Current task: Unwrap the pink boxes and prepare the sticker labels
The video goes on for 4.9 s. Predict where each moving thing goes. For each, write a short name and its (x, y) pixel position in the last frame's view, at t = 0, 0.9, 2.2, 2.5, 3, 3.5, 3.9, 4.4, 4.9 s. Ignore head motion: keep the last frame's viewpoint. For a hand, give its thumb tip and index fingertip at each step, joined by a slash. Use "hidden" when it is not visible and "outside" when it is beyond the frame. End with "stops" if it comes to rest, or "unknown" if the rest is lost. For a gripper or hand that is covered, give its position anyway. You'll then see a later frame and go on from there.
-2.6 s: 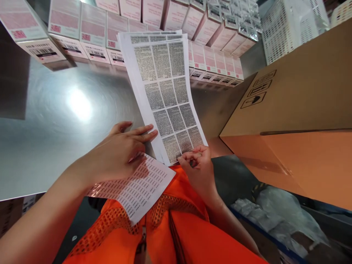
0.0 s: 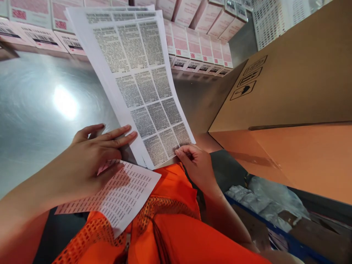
white sheet of small stickers: (119, 193) (108, 205) (115, 195) (116, 194) (115, 193) (121, 209) (116, 206) stops
sheet of gray text labels: (142, 97) (142, 97) (142, 97) (142, 97) (142, 97) (145, 116) stops
left hand: (122, 161)/(118, 170) (115, 163)/(114, 173) (123, 162)/(113, 174) (122, 163)/(115, 172) (121, 162)/(115, 172) (124, 180)/(129, 184) (123, 181)/(137, 183) (122, 180)/(133, 183) (122, 181)/(131, 184)
right hand: (177, 150)/(177, 158) (131, 167)/(127, 164) (190, 144)/(203, 138) (189, 142)/(203, 138) (189, 143)/(204, 137) (156, 120)/(162, 117) (137, 121)/(141, 126) (139, 120)/(141, 125) (140, 122)/(147, 125)

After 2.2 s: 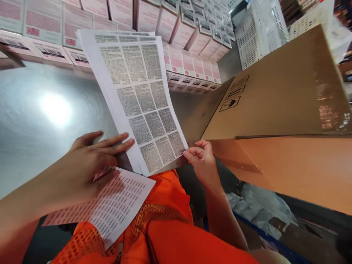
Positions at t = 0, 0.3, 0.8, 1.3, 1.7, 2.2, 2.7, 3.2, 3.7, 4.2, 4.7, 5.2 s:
white sheet of small stickers: (110, 202) (111, 200) (109, 200) (116, 216) (111, 214) (111, 213) (110, 214) (110, 187) (99, 196) (103, 195) (115, 193) (117, 192)
sheet of gray text labels: (140, 105) (140, 105) (140, 105) (141, 124) stops
left hand: (119, 169)/(108, 180) (119, 169)/(110, 179) (117, 169)/(110, 178) (120, 186)/(124, 191) (118, 188)/(132, 189) (117, 186)/(128, 189) (118, 187)/(126, 191) (109, 160)/(109, 151) (110, 155)/(109, 160) (115, 151)/(113, 159) (119, 155)/(123, 149) (119, 153)/(125, 143)
right hand: (184, 151)/(196, 146) (183, 149)/(195, 145) (183, 150)/(197, 145) (154, 129)/(158, 126) (135, 129)/(138, 134) (136, 128)/(138, 132) (137, 129)/(144, 133) (131, 158)/(128, 156) (129, 157)/(121, 158) (132, 159)/(126, 166) (153, 122)/(162, 110) (152, 121)/(163, 110)

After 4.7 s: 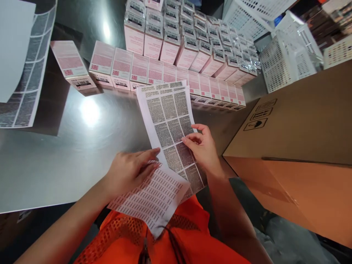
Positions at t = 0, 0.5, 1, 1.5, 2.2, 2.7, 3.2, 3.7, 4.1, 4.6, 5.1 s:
sheet of gray text labels: (174, 143) (174, 143) (174, 143) (174, 143) (174, 143) (174, 143) (174, 143) (174, 143) (174, 143) (174, 143) (178, 150)
left hand: (156, 163)/(157, 158) (156, 162)/(158, 153) (155, 162)/(158, 154) (155, 162)/(158, 155) (155, 162)/(158, 153) (155, 162)/(158, 153) (154, 162)/(157, 153) (154, 161)/(158, 154) (153, 157)/(156, 159) (153, 156)/(156, 158) (158, 167)/(160, 160)
right hand: (183, 139)/(191, 128) (182, 137)/(191, 128) (187, 136)/(199, 126) (194, 132)/(192, 136) (195, 132)/(193, 137) (195, 133)/(193, 138) (194, 133)/(193, 137) (180, 155)/(177, 152) (163, 165)/(159, 166) (162, 169)/(158, 172) (187, 142)/(206, 132)

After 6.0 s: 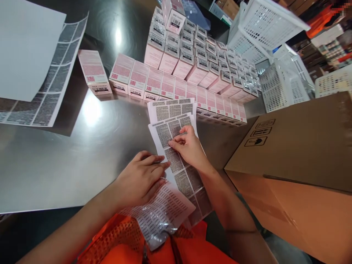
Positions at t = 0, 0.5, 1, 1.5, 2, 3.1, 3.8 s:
white sheet of small stickers: (159, 210) (160, 212) (158, 214) (159, 213) (160, 213) (152, 214) (160, 211)
left hand: (164, 179)/(164, 177) (164, 178)/(165, 175) (164, 179)/(171, 172) (163, 178)/(171, 171) (163, 178)/(169, 173) (159, 173)/(168, 172) (159, 172)/(163, 176)
right hand: (169, 142)/(180, 134) (169, 142)/(180, 135) (184, 135)/(189, 131) (181, 138)/(183, 144) (179, 139)/(184, 142) (169, 186)/(164, 190) (192, 135)/(192, 140)

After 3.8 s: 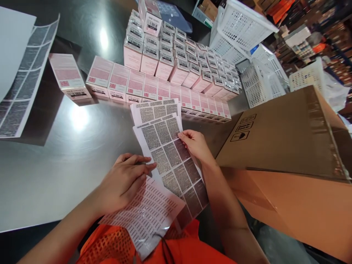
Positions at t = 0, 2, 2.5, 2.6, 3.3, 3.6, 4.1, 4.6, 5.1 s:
sheet of gray text labels: (171, 166) outside stops
left hand: (145, 174)/(150, 178) (144, 175)/(154, 170) (150, 174)/(144, 181) (150, 173)/(145, 180) (145, 171)/(152, 174) stops
right hand: (178, 134)/(179, 140) (54, 37)/(56, 36) (154, 176)/(150, 173) (155, 174)/(151, 176) (167, 160)/(166, 161) (158, 137)/(158, 135) (155, 140)/(157, 130) (156, 139)/(157, 129) (169, 132)/(171, 136)

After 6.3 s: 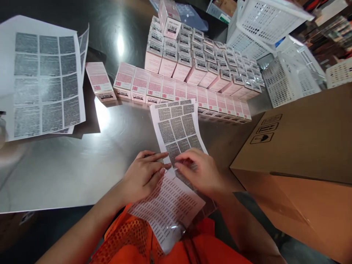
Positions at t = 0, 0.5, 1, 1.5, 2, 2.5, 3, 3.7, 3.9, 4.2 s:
sheet of gray text labels: (187, 155) (187, 155) (188, 163) stops
right hand: (178, 161)/(176, 159) (168, 172)/(165, 176) (199, 135)/(199, 135) (194, 133)/(202, 125) (192, 133)/(201, 126) (192, 134)/(200, 125) (192, 133)/(201, 125) (192, 133)/(201, 126) (192, 134)/(200, 126) (197, 131)/(209, 124)

